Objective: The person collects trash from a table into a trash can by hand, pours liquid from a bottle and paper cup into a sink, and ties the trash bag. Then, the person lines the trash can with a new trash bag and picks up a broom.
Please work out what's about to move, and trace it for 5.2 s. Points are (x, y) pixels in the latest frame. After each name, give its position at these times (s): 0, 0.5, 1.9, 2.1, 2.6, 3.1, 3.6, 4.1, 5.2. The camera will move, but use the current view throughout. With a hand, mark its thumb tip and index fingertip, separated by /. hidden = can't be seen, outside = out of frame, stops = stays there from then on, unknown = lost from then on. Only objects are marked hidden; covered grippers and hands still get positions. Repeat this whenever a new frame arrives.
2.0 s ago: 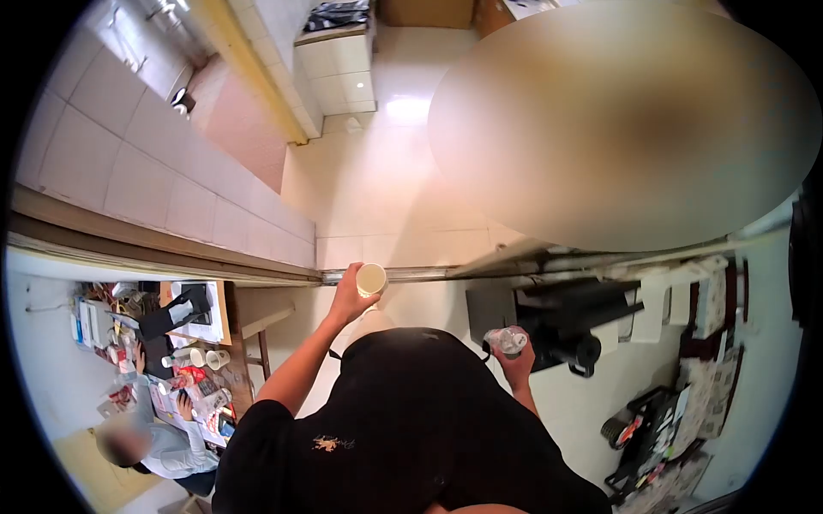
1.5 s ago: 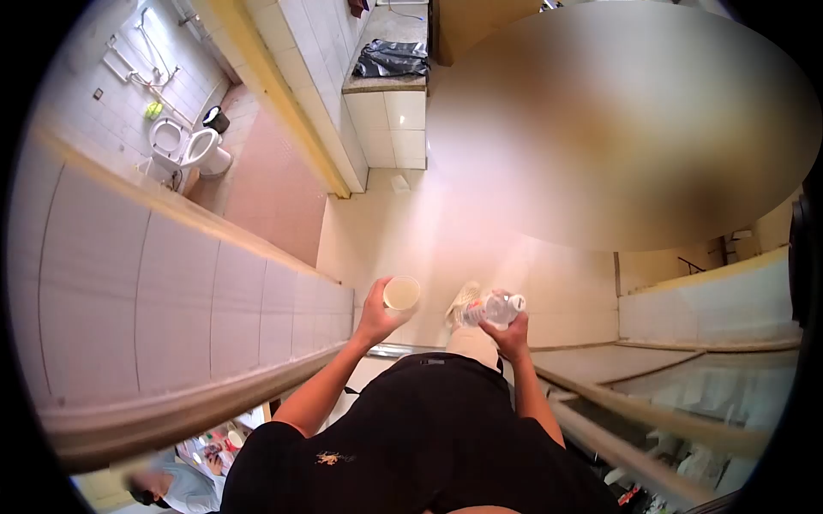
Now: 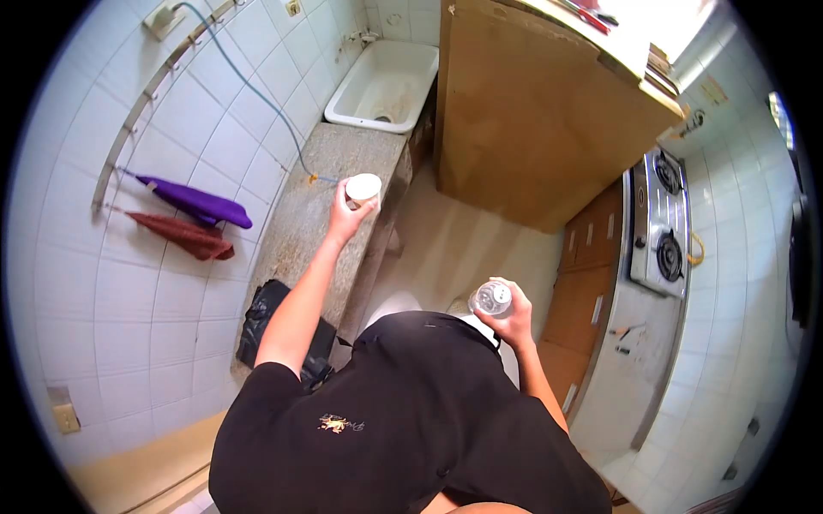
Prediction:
white paper cup: (363, 189) (358, 105) (365, 130) stops
clear plastic water bottle: (490, 299) (504, 147) (461, 83) (453, 84) (462, 101) (432, 98) (410, 92) (410, 91) (417, 90)
white bottle cap: (500, 294) (522, 143) (458, 79) (442, 80) (453, 93) (422, 93) (390, 73) hidden hidden
left hand: (375, 201)/(355, 179) (364, 110)/(353, 96) (392, 95)/(379, 78) (440, 68)/(439, 55) (456, 97)/(449, 91) (426, 96)/(415, 92) (397, 72)/(390, 69) (396, 80)/(385, 88) (364, 93)/(359, 99)
right hand: (478, 311)/(494, 282) (495, 152)/(507, 137) (460, 91)/(459, 77) (452, 91)/(447, 78) (469, 107)/(453, 95) (440, 104)/(421, 95) (413, 99)/(406, 85) (415, 97)/(406, 84) (404, 91)/(411, 90)

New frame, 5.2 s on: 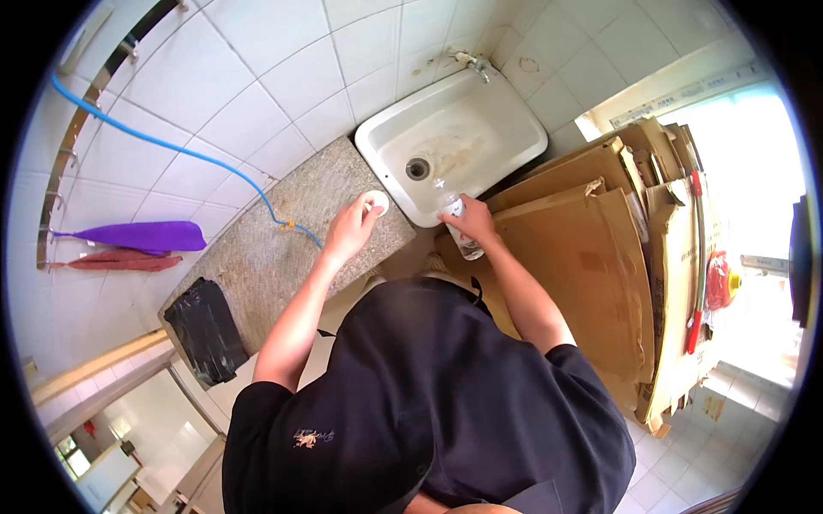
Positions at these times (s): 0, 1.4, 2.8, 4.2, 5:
clear plastic water bottle: (458, 222) (466, 193) (466, 166) (457, 195) (435, 217)
white bottle cap: hidden (333, 264) (333, 264) hidden (407, 206)
left hand: (380, 208)/(373, 204) (337, 266)/(331, 266) (338, 266)/(331, 265) (379, 212)/(375, 199) (410, 215)/(410, 203)
right hand: (440, 217)/(454, 210) (442, 193)/(462, 177) (451, 179)/(461, 163) (439, 188)/(451, 179) (440, 233)/(441, 201)

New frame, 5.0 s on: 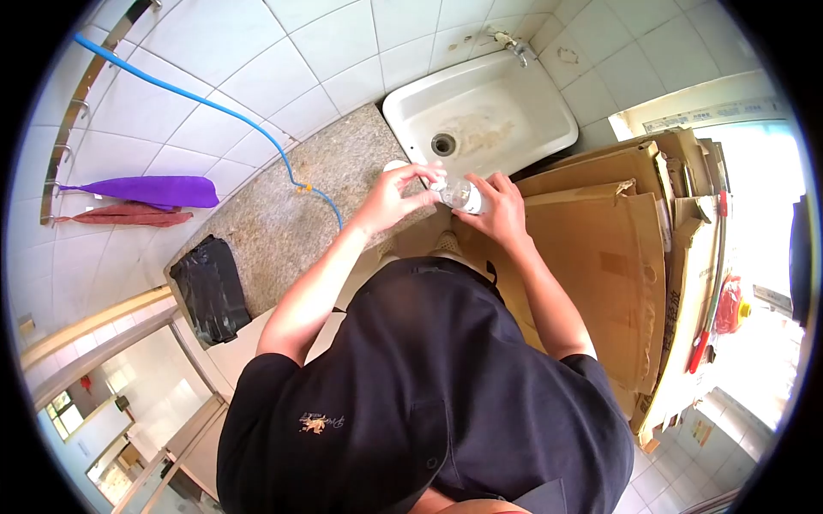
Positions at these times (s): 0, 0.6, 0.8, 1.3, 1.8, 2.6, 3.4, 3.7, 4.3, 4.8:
white paper cup: (395, 168) (395, 168) (395, 168) (395, 168) (464, 131) (375, 235) (239, 466) (207, 468) (142, 436) (123, 435)
clear plastic water bottle: (460, 194) (457, 252) (449, 251) (493, 245) (515, 239) (443, 265) (230, 421) (173, 420) (123, 401) (112, 407)
white bottle cap: (435, 179) (418, 235) (415, 237) (507, 220) (525, 214) (446, 236) (215, 412) (161, 411) (114, 396) (107, 404)
left hand: (437, 189)/(438, 177) (412, 249)/(419, 235) (412, 248)/(413, 233) (397, 195)/(366, 166) (453, 138)/(458, 123) (392, 240)/(368, 221) (246, 457)/(246, 456) (211, 463)/(216, 463) (145, 430)/(146, 429) (127, 431)/(130, 434)
right hand: (464, 211)/(469, 178) (453, 272)/(441, 248) (443, 273)/(436, 244) (482, 256)/(491, 234) (510, 249)/(513, 225) (438, 279)/(437, 256) (238, 429)/(228, 418) (176, 425)/(171, 418) (125, 405)/(122, 399) (113, 408)/(112, 406)

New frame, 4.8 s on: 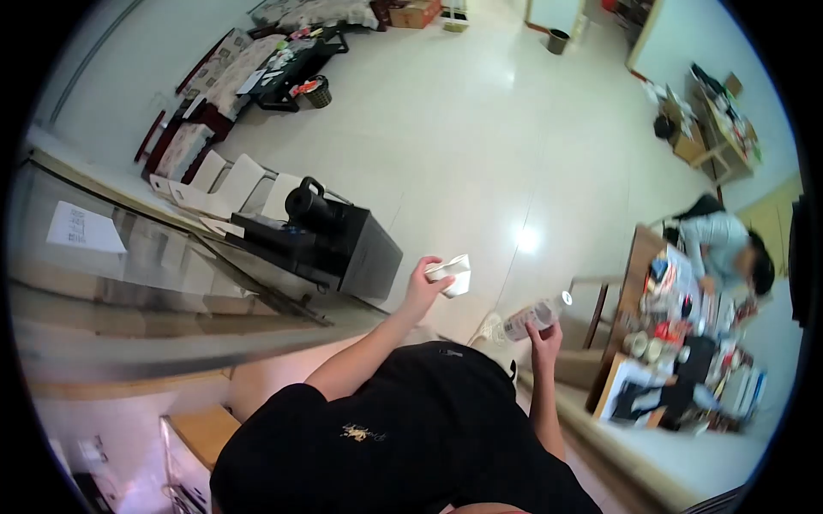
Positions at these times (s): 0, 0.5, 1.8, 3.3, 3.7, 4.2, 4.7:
white paper cup: (451, 275) (395, 143) (306, 62) (353, 81) (364, 83) (357, 83) (312, 76)
clear plastic water bottle: (535, 317) (484, 97) (340, 6) (284, 57) stops
white bottle cap: (564, 298) (496, 76) outside hidden hidden hidden hidden
left hand: (453, 276)/(444, 261) (396, 148)/(387, 146) (306, 61)/(301, 69) (355, 78)/(355, 85) (362, 86)/(359, 92) (358, 85)/(354, 86) (316, 84)/(315, 88)
right hand: (527, 324)/(539, 309) (480, 100)/(484, 90) (338, 6)/(340, 4) (285, 56)/(283, 55) (286, 58)/(282, 54) (298, 56)/(294, 55) (300, 82)/(298, 84)

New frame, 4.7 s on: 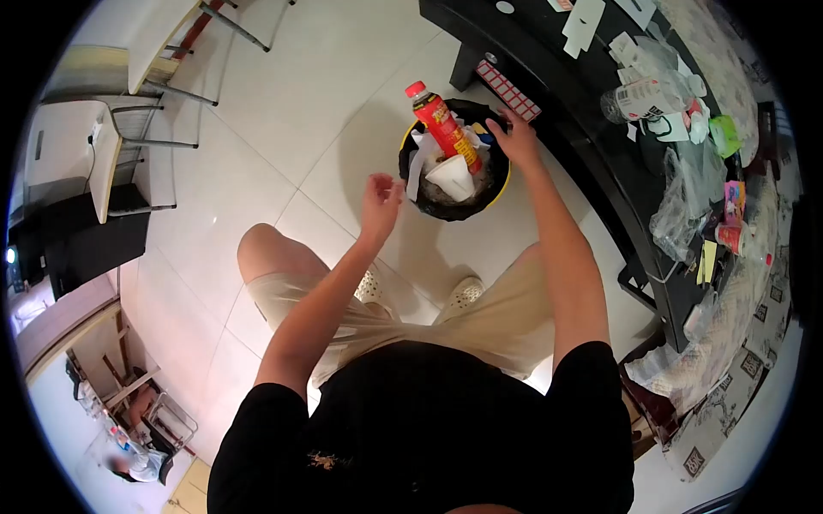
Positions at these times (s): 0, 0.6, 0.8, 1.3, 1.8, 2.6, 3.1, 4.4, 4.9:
black trash bag: (454, 164) (452, 170) (450, 171) (440, 176) (438, 177) (442, 186) (462, 189) (453, 192) (444, 183)
red-labeled drink bottle: (444, 127) (444, 127) (444, 127) (444, 127) (444, 127) (454, 138) (461, 158) (457, 230) (457, 230)
left hand: (403, 188)/(391, 176) (388, 196)/(396, 195) (397, 198)/(403, 201) (365, 171)/(368, 176) (320, 133)/(323, 135) (471, 117)/(426, 95) (468, 175)/(460, 126) (473, 162)/(482, 128) (429, 155)/(428, 149)
right hand: (490, 119)/(499, 109) (502, 120)/(508, 122) (494, 127)/(503, 129) (504, 114)/(501, 121) (583, 164)/(574, 161) (514, 160)/(503, 161) (547, 159)/(535, 147) (489, 151)/(501, 141) (512, 150)/(511, 138)

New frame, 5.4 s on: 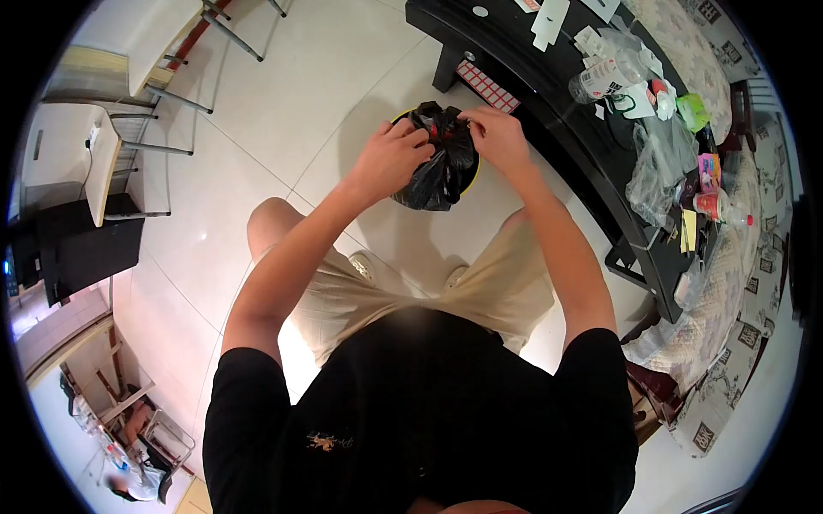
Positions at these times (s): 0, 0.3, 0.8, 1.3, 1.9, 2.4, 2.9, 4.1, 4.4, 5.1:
black trash bag: (435, 161) (432, 159) (418, 160) (409, 159) (410, 163) (411, 160) (406, 157) (397, 158) (376, 114) hidden
left hand: (423, 156)/(427, 152) (397, 156)/(400, 154) (403, 138)/(396, 143) (402, 147)/(399, 147) (389, 153)/(383, 149) (367, 163)/(364, 160) (377, 121)/(392, 123) (390, 120)/(397, 125) (367, 100)/(366, 92) unknown
right hand: (473, 122)/(466, 113) (490, 130)/(486, 125) (482, 133)/(472, 125) (403, 115)/(396, 105) (436, 142)/(439, 139) (466, 138)/(470, 136) (443, 134)/(433, 130) (409, 124)/(403, 129) (392, 111)/(386, 98) unknown

